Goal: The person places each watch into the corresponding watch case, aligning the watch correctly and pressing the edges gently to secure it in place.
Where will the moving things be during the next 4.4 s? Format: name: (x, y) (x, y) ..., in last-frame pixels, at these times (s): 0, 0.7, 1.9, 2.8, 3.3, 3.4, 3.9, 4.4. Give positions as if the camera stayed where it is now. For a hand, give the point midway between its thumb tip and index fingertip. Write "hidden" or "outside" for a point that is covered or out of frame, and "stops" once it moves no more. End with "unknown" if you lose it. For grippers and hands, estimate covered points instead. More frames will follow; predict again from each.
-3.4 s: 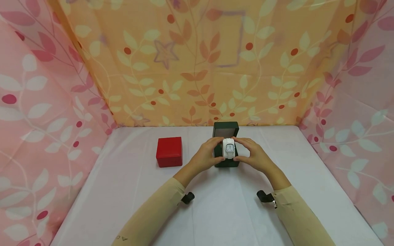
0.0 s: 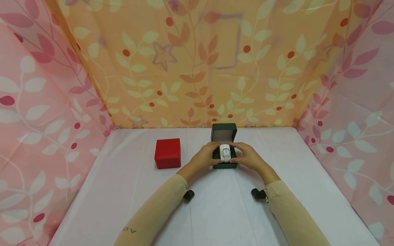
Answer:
left hand: (221, 154) (221, 154) (221, 154) (222, 155) (221, 154) (222, 154) (219, 153) (216, 147)
right hand: (229, 153) (229, 153) (228, 154) (228, 154) (228, 154) (228, 154) (232, 153) (238, 149)

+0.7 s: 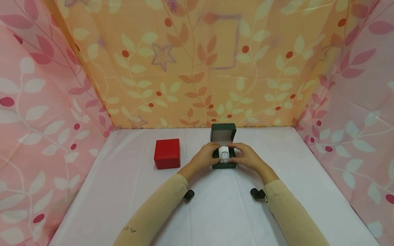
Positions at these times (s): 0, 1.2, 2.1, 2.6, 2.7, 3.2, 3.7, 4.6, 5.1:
left hand: (221, 154) (221, 154) (221, 155) (221, 154) (221, 154) (219, 153) (215, 147) (211, 134) (212, 130)
right hand: (228, 153) (227, 154) (227, 154) (227, 154) (227, 154) (231, 153) (237, 149) (240, 137) (239, 131)

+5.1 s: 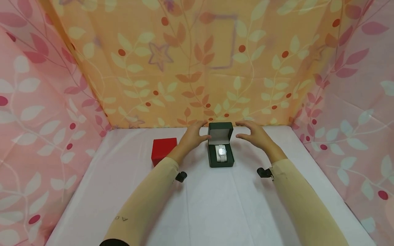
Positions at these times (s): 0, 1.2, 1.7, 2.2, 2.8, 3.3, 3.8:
left hand: (209, 129) (212, 127) (212, 127) (212, 130) (212, 133) (212, 135) (212, 140)
right hand: (236, 130) (231, 127) (231, 127) (231, 130) (231, 133) (232, 135) (233, 140)

